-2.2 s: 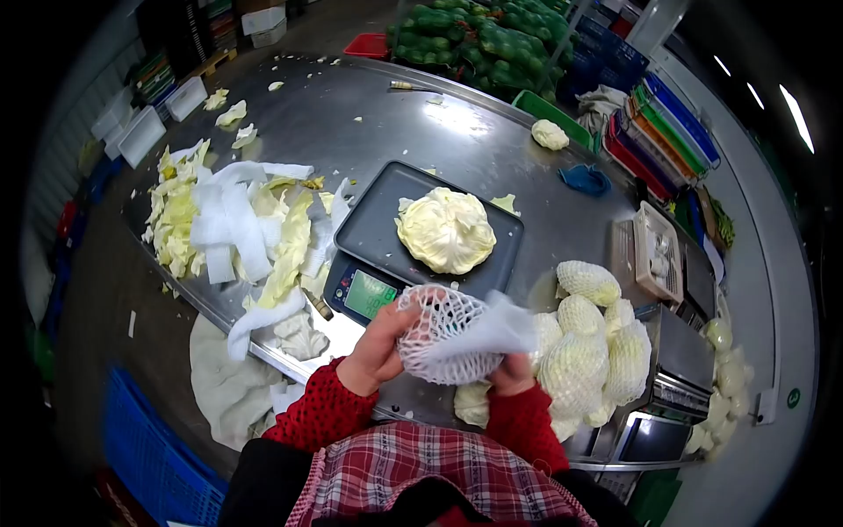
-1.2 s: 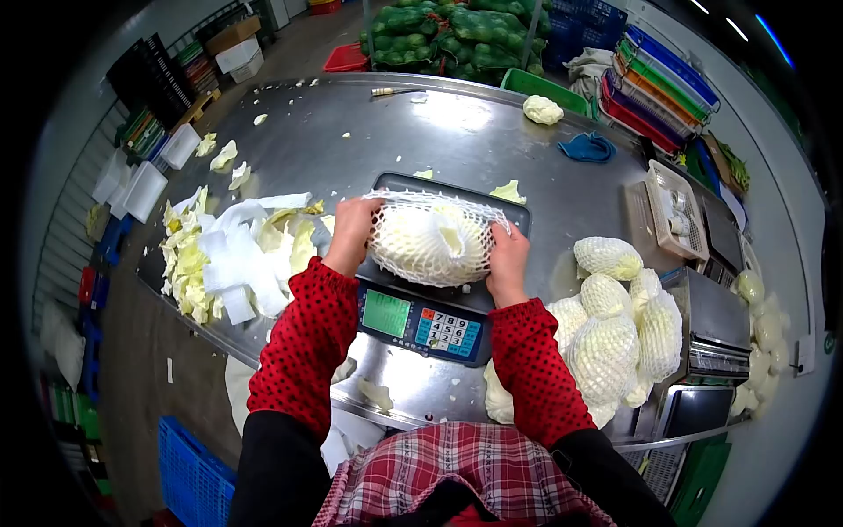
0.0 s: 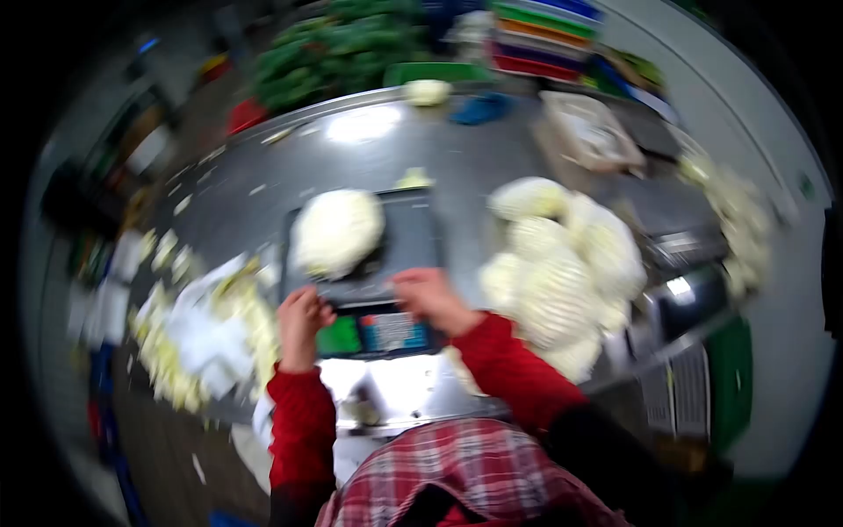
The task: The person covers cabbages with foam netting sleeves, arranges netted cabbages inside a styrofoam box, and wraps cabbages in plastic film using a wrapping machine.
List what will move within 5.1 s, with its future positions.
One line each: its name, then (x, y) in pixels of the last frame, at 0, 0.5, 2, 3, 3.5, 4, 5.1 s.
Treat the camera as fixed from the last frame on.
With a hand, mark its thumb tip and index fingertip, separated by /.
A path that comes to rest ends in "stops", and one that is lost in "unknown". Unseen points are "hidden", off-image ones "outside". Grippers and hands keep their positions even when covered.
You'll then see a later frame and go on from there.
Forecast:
left hand: (311, 288)/(315, 288) (316, 241)/(319, 241) (740, 267)/(740, 248) outside outside outside unknown
right hand: (394, 285)/(388, 282) (375, 241)/(393, 215) (667, 465)/(667, 460) outside outside outside unknown

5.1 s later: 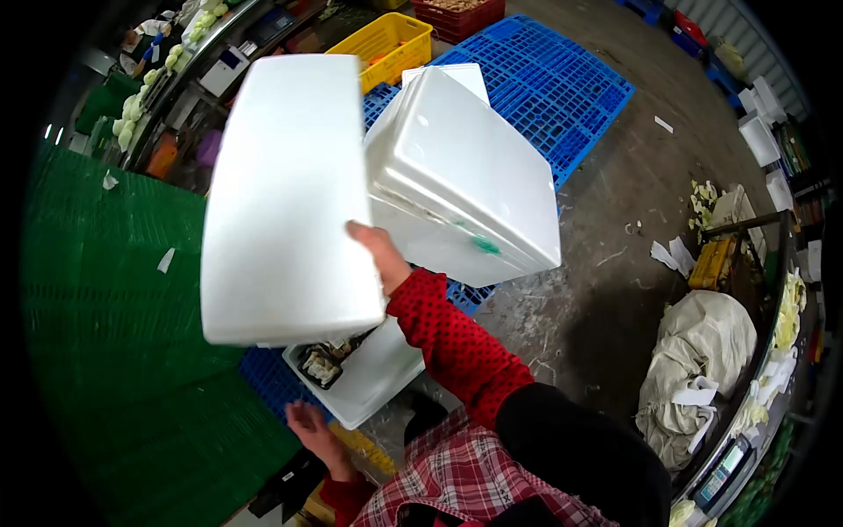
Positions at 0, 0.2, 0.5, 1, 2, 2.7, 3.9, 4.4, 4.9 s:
white styrofoam box: (290, 204) (216, 277) (227, 325) outside outside stops
left hand: (309, 410)/(293, 402) (251, 450)/(242, 424) (304, 495)/(313, 473) outside outside outside outside outside outside
right hand: (350, 224)/(332, 236) (268, 347)/(263, 337) (309, 483)/(299, 458) outside outside outside outside outside outside

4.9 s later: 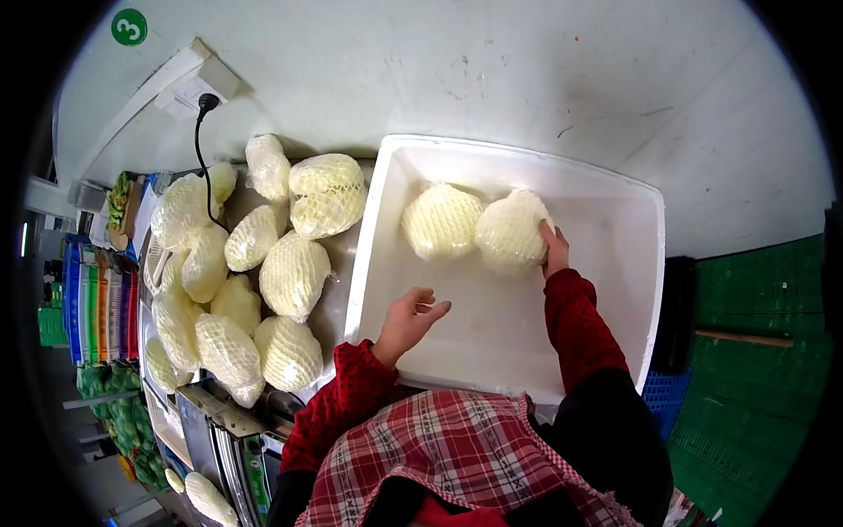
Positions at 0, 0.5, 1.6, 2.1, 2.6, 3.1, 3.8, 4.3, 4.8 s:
large wrapped netted cabbage pack: (327, 195) (327, 195) (326, 164) (314, 243) (333, 260) (324, 190) (326, 182) stops
wrapped netted cabbage: (229, 353) (229, 353) (229, 353) (229, 353) (229, 353) (229, 353) (247, 311) (573, 238) (561, 236)
left hand: (447, 308)/(431, 292) (293, 209)/(301, 221) (286, 227)/(297, 202) (243, 286)/(264, 253) (268, 271)/(286, 251) (268, 298)/(239, 291) (240, 367)/(246, 349) (365, 337)/(359, 327) (373, 321)/(370, 323)
right hand: (545, 219)/(539, 218) (517, 205)/(543, 207) (442, 209)/(443, 182) (318, 221)/(323, 168) (309, 254)/(315, 193) (297, 167)/(306, 129) (246, 337)/(255, 270) (611, 242)/(588, 232) (586, 235)/(595, 247)

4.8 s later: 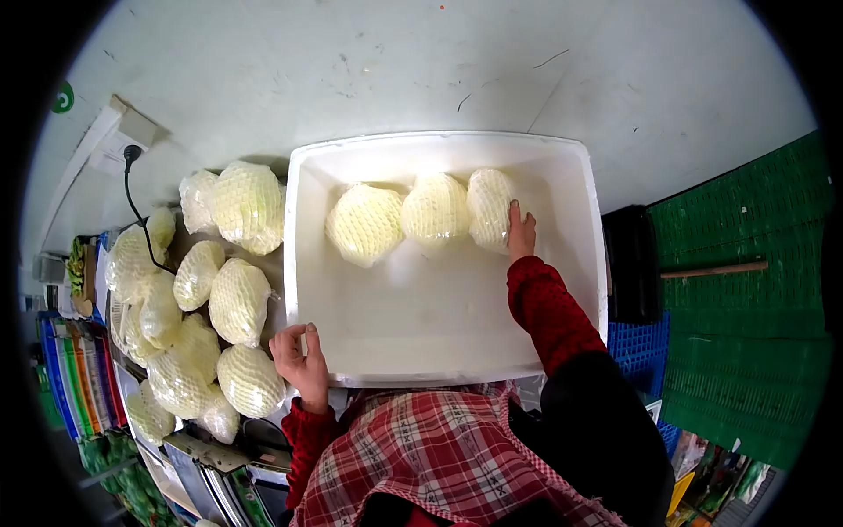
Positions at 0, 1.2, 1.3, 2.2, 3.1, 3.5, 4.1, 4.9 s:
wrapped netted cabbage: (250, 379) (250, 379) (250, 379) (258, 378) (366, 313) (358, 302) (350, 294) (353, 302)
left hand: (310, 330)/(308, 333) (264, 400)/(249, 402) (260, 400)/(242, 406) (241, 395)/(238, 391) (364, 308)/(322, 291) (347, 327)/(331, 292) (350, 329)/(331, 293) (220, 318)/(223, 312)
right hand: (513, 203)/(529, 213) (485, 197)/(515, 191) (490, 199)/(518, 190) (326, 364)/(325, 347) (371, 272)/(362, 290) (373, 268)/(380, 273) (364, 279)/(373, 266) (387, 284)/(398, 275)

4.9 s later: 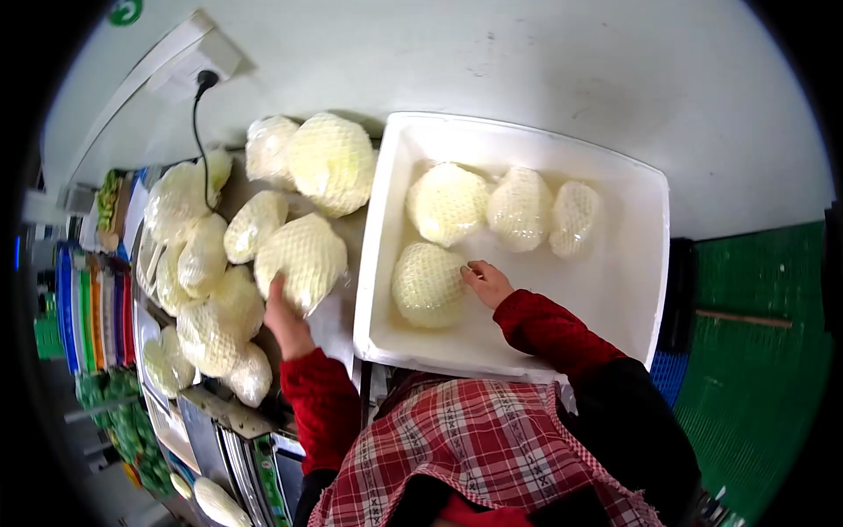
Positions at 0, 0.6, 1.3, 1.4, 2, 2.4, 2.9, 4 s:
wrapped netted cabbage: (302, 261) (493, 296) (501, 300) (501, 299) (500, 298) (487, 291) (494, 297) (488, 289)
wrapped netted cabbage: (256, 225) (256, 225) (256, 225) (256, 225) (256, 225) (256, 225) (256, 226) (548, 298)
left hand: (279, 277)/(280, 270) (494, 308)/(463, 275) (491, 318)/(488, 288) (493, 315)/(494, 288) (487, 309)/(483, 286) (479, 301)/(467, 278) (286, 180)/(290, 196) (540, 297)/(518, 277)
right hand: (464, 270)/(471, 262) (523, 251)/(492, 261) (518, 256)/(491, 267) (517, 256)/(489, 264) (524, 255)/(497, 263) (518, 254)/(511, 266) (519, 255)/(507, 267) (577, 262)/(552, 267)

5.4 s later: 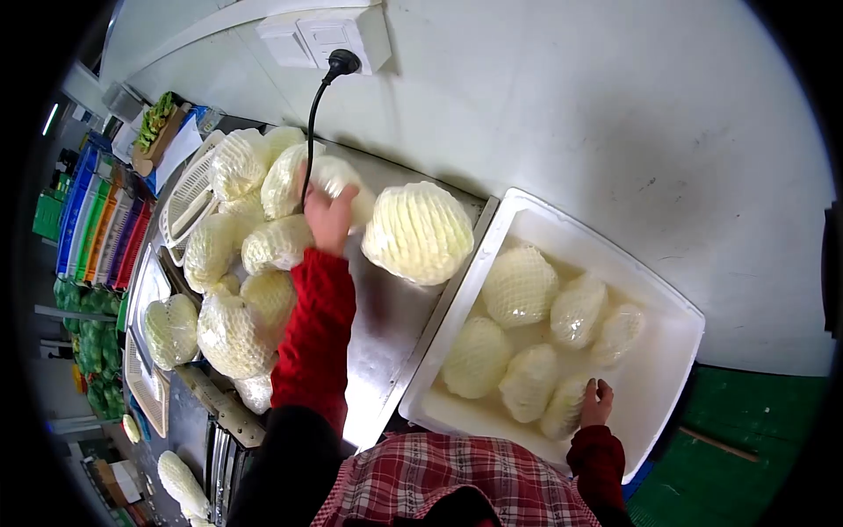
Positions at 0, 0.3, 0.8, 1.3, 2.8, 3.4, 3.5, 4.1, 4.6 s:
wrapped netted cabbage: (618, 335) (618, 335) (618, 335) (618, 335) (618, 335) (618, 335) (620, 334) (611, 354) (637, 342)
wrapped netted cabbage: (337, 187) (331, 198) (587, 340) (614, 411) (599, 410) stops
wrapped netted cabbage: (286, 180) (286, 180) (286, 180) (286, 180) (336, 180) (315, 126) (346, 139) (704, 372) (685, 358)
left hand: (354, 185)/(322, 164) (345, 186)/(313, 171) (577, 353)/(580, 291) (624, 416)/(622, 377) (335, 185)/(349, 179) (311, 166)/(306, 143) (310, 154)/(310, 142) (688, 345)/(680, 335) (591, 307)/(574, 281)
right hand: (591, 381)/(600, 380) (586, 382)/(596, 378) (652, 378)/(637, 366) (642, 390)/(629, 391) (615, 370)/(621, 367) (629, 360)/(650, 355) (624, 334)/(646, 332) (611, 374)/(626, 360) (646, 345)/(672, 326)

